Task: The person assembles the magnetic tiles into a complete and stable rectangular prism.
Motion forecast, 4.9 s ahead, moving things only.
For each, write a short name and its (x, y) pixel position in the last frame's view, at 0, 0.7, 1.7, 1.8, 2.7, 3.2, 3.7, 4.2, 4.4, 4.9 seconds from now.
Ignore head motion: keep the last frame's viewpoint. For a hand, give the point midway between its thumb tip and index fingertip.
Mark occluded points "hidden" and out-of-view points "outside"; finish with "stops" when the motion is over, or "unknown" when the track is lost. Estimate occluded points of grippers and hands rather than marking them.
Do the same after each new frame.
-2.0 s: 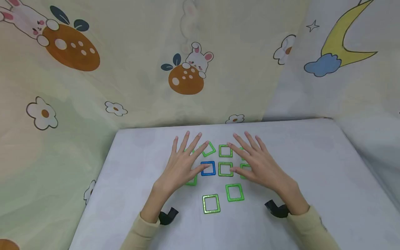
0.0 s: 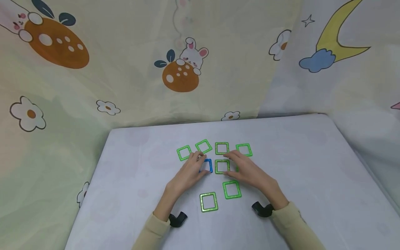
left hand: (209, 165) (210, 167) (211, 168) (211, 168) (209, 168) (205, 168) (195, 172) (192, 177) stops

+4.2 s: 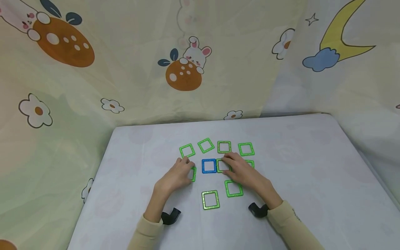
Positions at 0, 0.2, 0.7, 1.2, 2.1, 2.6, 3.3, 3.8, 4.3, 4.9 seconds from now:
green square magnetic tile: (189, 174) (189, 174) (190, 174) (192, 172) (194, 166) (195, 165) (197, 164) stops
left hand: (194, 175) (193, 174) (195, 174) (197, 174) (198, 166) (199, 165) (199, 165) (201, 164) stops

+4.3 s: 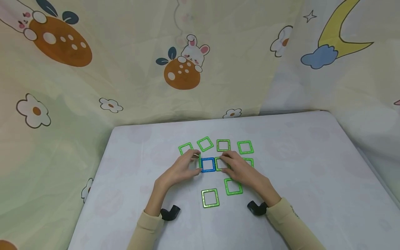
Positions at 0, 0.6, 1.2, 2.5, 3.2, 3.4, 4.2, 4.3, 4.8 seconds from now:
right hand: (222, 165) (222, 165) (221, 167) (211, 197) (212, 199) (212, 199) (212, 197) (213, 196) (213, 192)

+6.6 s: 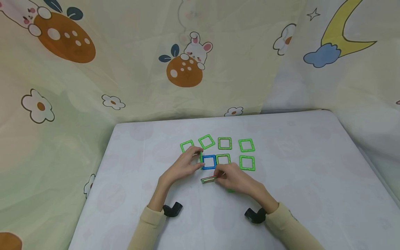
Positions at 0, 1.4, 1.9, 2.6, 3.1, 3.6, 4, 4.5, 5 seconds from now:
green square magnetic tile: (209, 179) (208, 168) stops
right hand: (216, 182) (215, 170) (215, 169) (225, 170) (231, 180) (237, 185) (238, 185) (237, 181) (236, 180)

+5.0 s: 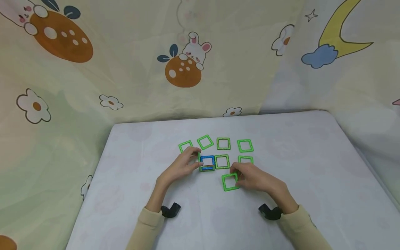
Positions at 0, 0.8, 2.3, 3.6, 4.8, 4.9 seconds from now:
green square magnetic tile: (231, 182) (229, 182) (224, 170) (223, 167) (223, 172) (222, 172)
right hand: (235, 181) (233, 179) (230, 169) (229, 168) (228, 174) (228, 174)

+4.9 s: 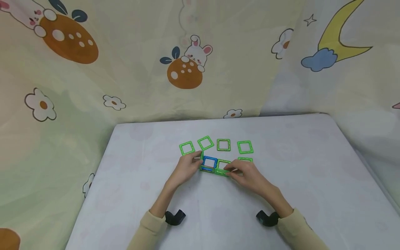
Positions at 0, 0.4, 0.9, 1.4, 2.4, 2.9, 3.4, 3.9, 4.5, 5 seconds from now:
green square magnetic tile: (224, 167) (222, 173) (221, 177) (217, 180) (211, 183) stops
green square magnetic tile: (221, 172) (218, 178) (213, 180) (209, 181) (202, 182) stops
left hand: (204, 156) (206, 155) (207, 155) (205, 155) (202, 166) stops
right hand: (228, 174) (224, 180) (219, 186) (212, 188) (203, 189) (203, 189) (203, 189) (204, 189) (220, 180) (232, 173)

